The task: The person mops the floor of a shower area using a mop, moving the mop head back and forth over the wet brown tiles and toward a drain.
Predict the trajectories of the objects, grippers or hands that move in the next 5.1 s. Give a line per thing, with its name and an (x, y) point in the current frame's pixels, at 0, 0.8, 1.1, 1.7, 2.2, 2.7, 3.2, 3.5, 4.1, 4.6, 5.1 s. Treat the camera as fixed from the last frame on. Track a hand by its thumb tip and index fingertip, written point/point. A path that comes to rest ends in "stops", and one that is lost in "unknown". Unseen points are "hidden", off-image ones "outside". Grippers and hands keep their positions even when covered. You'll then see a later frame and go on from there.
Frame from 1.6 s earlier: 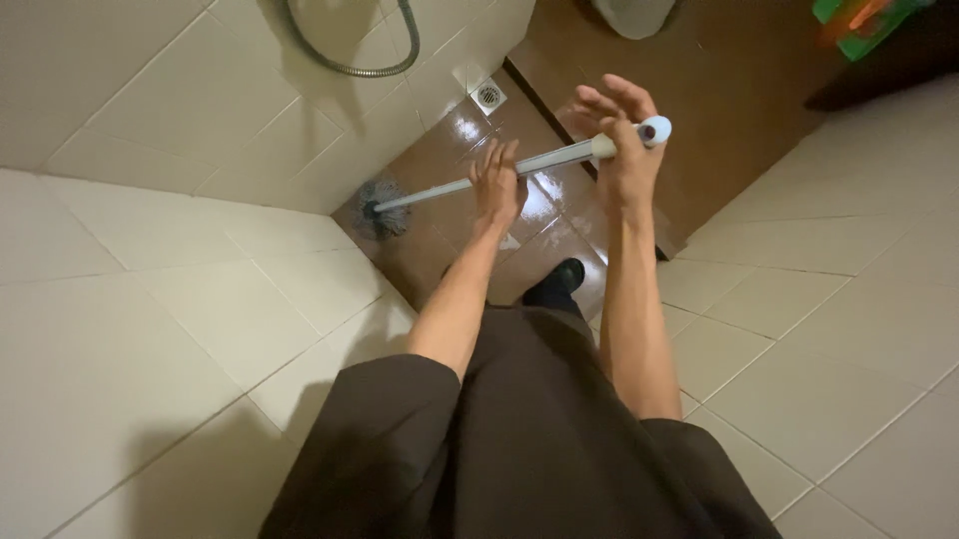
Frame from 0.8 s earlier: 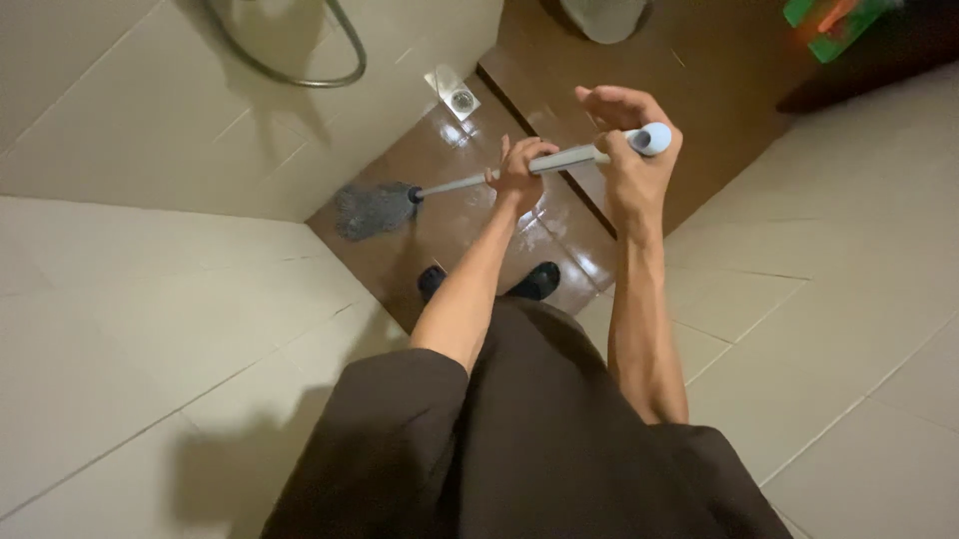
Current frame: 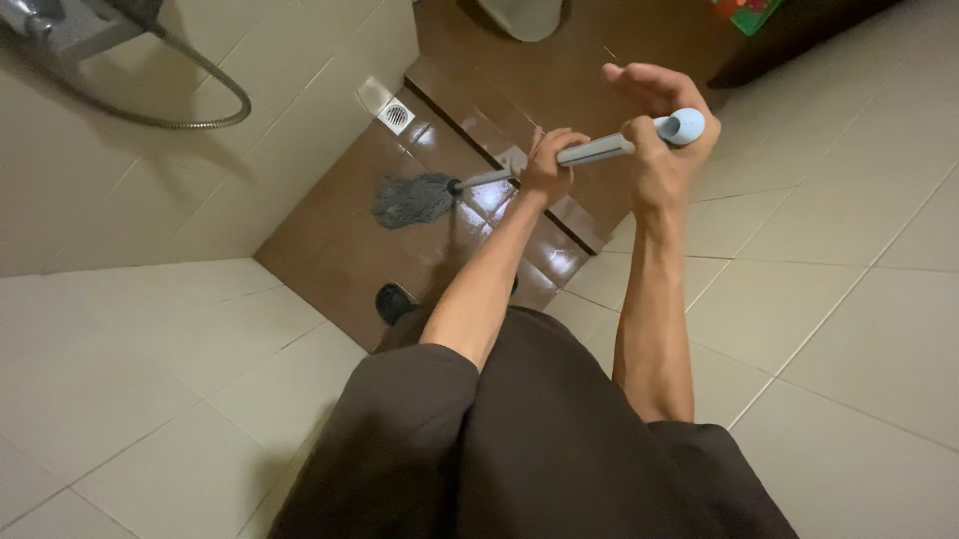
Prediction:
string mop with light blue handle: (503, 174) (465, 160) (428, 159) (395, 149) (381, 144) (411, 137) (500, 129) (560, 134) (583, 145) (552, 100) (509, 61)
left hand: (563, 155)/(585, 141) (533, 141)/(543, 131) (497, 142)/(508, 135) (468, 163)/(476, 139) (459, 164)/(469, 146) (480, 167)/(492, 140) (541, 161)/(572, 137) (601, 174)/(628, 147) (619, 185)/(646, 145) (582, 151)/(617, 114) (540, 124)/(566, 88)
right hand: (636, 125)/(633, 72) (613, 102)/(618, 35) (552, 89)/(553, 44) (518, 95)/(522, 49) (498, 93)/(496, 45) (541, 98)/(548, 53) (654, 106)/(670, 58) (731, 128)/(752, 81) (759, 153)/(785, 117) (709, 112)/(736, 74) (649, 62)/(669, 24)

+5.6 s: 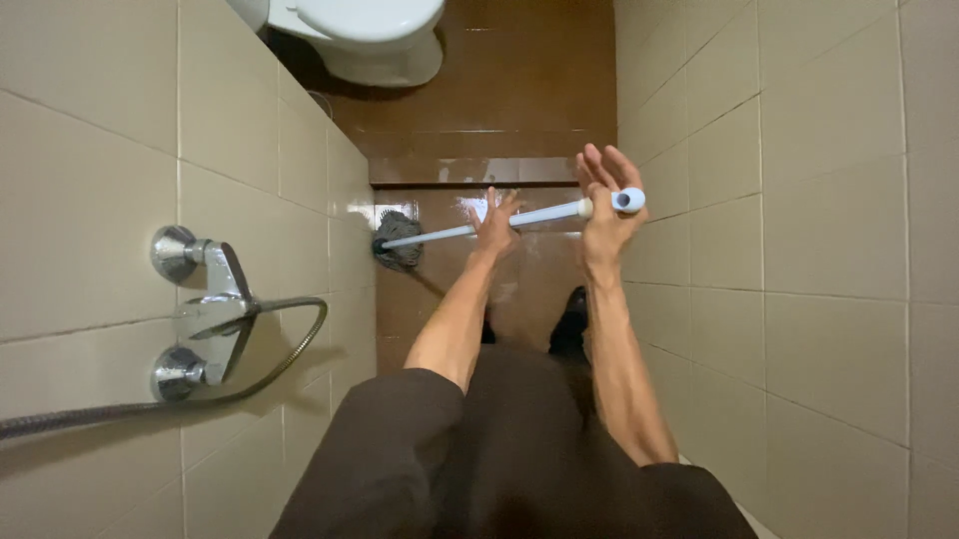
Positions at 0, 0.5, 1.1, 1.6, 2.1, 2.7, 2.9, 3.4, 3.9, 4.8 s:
string mop with light blue handle: (465, 229) (524, 222) (605, 247) (639, 254) (624, 263) (562, 237) (567, 225) (568, 219) (568, 214) (543, 219)
left hand: (512, 235)/(525, 201) (558, 224)/(577, 189) (635, 237)/(653, 204) (667, 238)/(689, 209) (658, 238)/(680, 217) (603, 227)/(621, 200) (606, 223)/(623, 194) (603, 221)/(616, 189) (597, 222)/(613, 184) (578, 227)/(584, 184)
right hand: (598, 184)/(609, 147) (687, 180)/(704, 134) (781, 212)/(797, 170) (832, 210)/(848, 181) (823, 196)/(845, 166) (777, 196)/(800, 173) (779, 195)/(802, 171) (752, 185)/(767, 165) (739, 180)/(755, 157) (700, 171)/(711, 159)

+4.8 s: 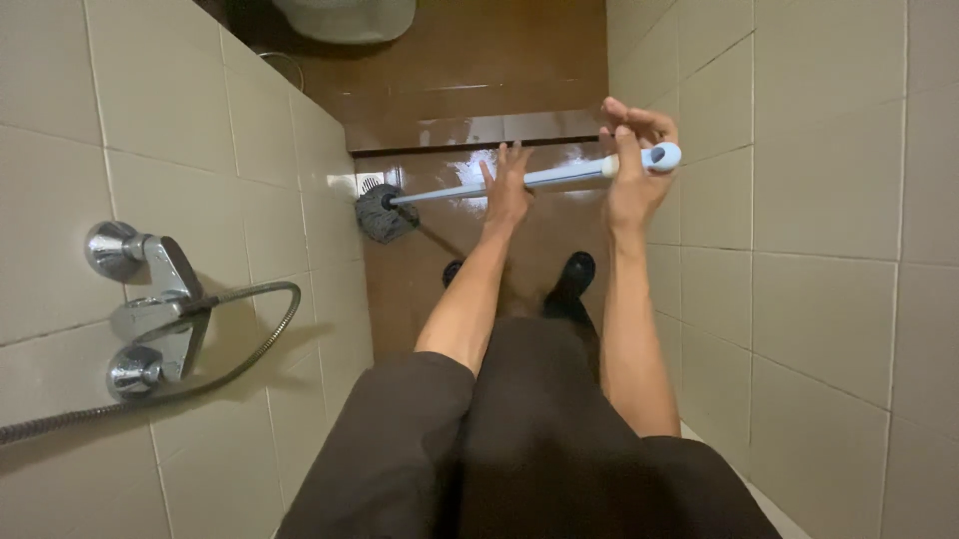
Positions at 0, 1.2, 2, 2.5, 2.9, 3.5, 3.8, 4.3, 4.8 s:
string mop with light blue handle: (475, 189) (592, 218) (520, 194) (473, 168) (458, 165) (470, 173) (483, 182) (541, 193) (583, 208)
left hand: (526, 196)/(529, 149) (624, 210)/(645, 173) (563, 202)/(583, 164) (529, 184)/(537, 143) (517, 179)/(520, 136) (528, 182)/(533, 147) (532, 185)/(549, 149) (604, 171)/(611, 162) (627, 199)/(650, 168)
right hand: (623, 128)/(634, 114) (807, 168)/(846, 114) (710, 155)/(737, 109) (646, 114)/(679, 59) (619, 104)/(637, 42) (612, 121)/(639, 49) (636, 141)/(656, 71) (724, 159)/(755, 85) (790, 171)/(828, 99)

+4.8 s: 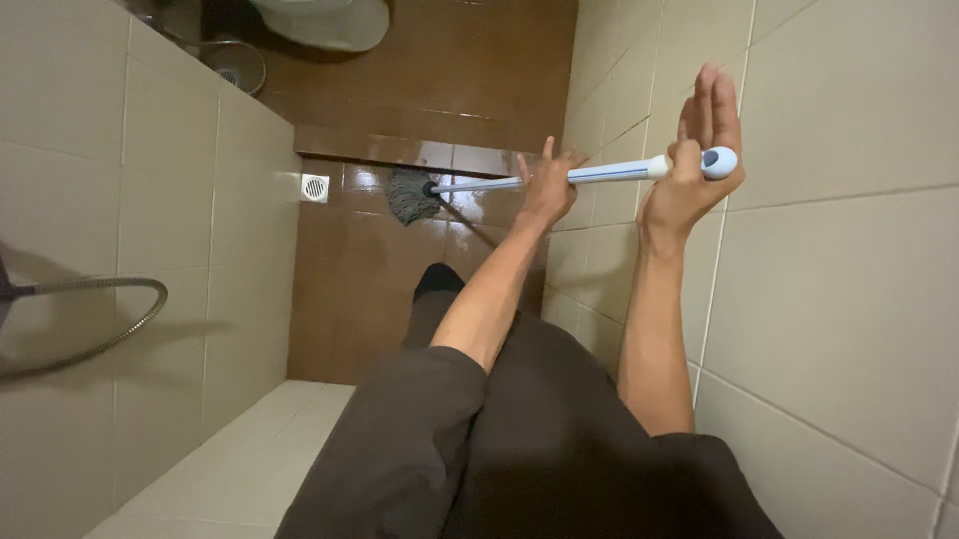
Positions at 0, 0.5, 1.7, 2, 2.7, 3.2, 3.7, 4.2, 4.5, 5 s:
string mop with light blue handle: (511, 183) (513, 183) (392, 103) (389, 94) (478, 148) (523, 202) (490, 218) (429, 217) (402, 220) (397, 225)
left hand: (564, 185)/(587, 157) (565, 186)/(582, 162) (462, 141)/(470, 105) (458, 138)/(473, 93) (537, 158)/(569, 141) (571, 201)/(598, 173) (540, 215)/(559, 188) (486, 218)/(503, 183) (464, 220)/(477, 191) (468, 219)/(471, 200)
right hand: (685, 147)/(720, 78) (684, 153)/(712, 95) (529, 54)/outside (501, 31)/outside (635, 92)/(694, 32) (694, 164)/(744, 97) (645, 177)/(686, 121) (566, 175)/(595, 122) (527, 191)/(550, 140) (512, 197)/(550, 168)

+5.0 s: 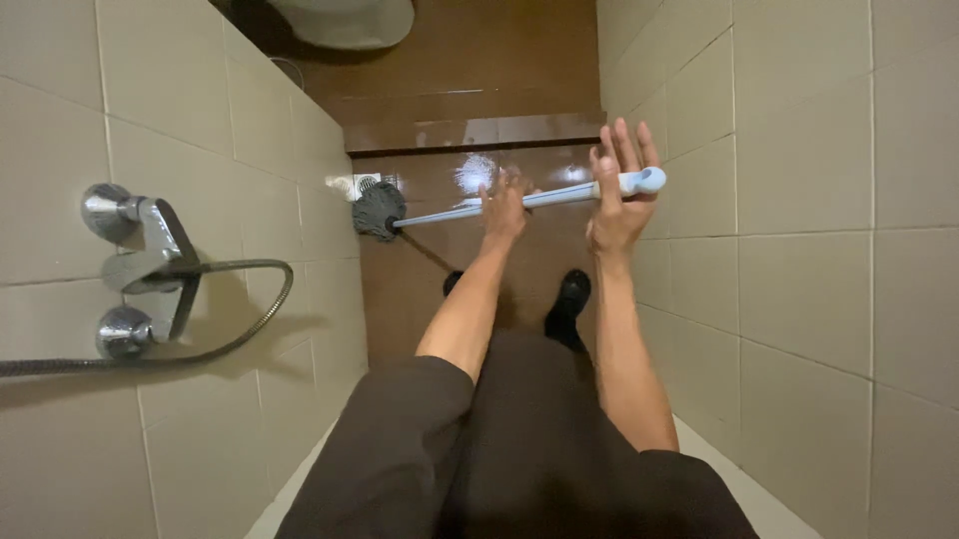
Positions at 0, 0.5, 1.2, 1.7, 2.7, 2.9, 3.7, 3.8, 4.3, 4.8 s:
string mop with light blue handle: (474, 210) (505, 208) (584, 221) (559, 230) (474, 246) (473, 248) (517, 240) (529, 237) (581, 232) (575, 232)
left hand: (531, 199)/(533, 179) (554, 213)/(561, 176) (626, 212)/(639, 177) (604, 219)/(613, 192) (522, 238)/(535, 205) (522, 243)/(531, 208) (562, 232)/(578, 201) (573, 230)/(590, 199) (624, 218)/(646, 192) (625, 222)/(639, 193)
right hand: (607, 160)/(642, 126) (658, 183)/(685, 130) (780, 167)/(807, 118) (740, 186)/(765, 132) (615, 220)/(628, 170) (614, 220)/(625, 170) (677, 209)/(696, 151) (692, 203)/(713, 145) (770, 190)/(803, 119) (751, 191)/(778, 120)

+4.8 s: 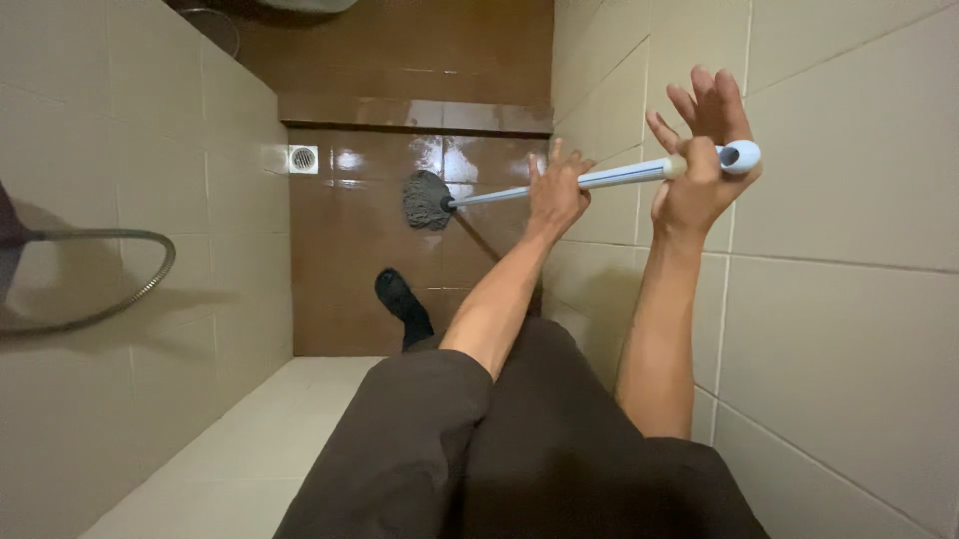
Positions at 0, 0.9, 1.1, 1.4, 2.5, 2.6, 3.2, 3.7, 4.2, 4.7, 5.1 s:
string mop with light blue handle: (520, 192) (417, 193) (399, 201) (408, 202) (512, 190) (510, 191) (458, 200) (355, 236) (282, 277) (277, 290) (294, 282)
left hand: (577, 192)/(594, 162) (486, 205)/(490, 161) (467, 210)/(473, 170) (470, 205)/(479, 171) (561, 185)/(574, 157) (558, 186)/(573, 159) (509, 194)/(518, 158) (421, 208)/(413, 174) (361, 234)/(341, 199) (358, 240)/(340, 208) (370, 230)/(355, 201)
right hand: (690, 147)/(723, 70) (561, 158)/(570, 102) (534, 165)/(535, 113) (531, 163)/(536, 109) (670, 141)/(685, 76) (665, 149)/(681, 80) (595, 155)/(595, 92) (448, 176)/(423, 117) (347, 213)/(306, 153) (330, 229)/(284, 176) (343, 212)/(297, 156)

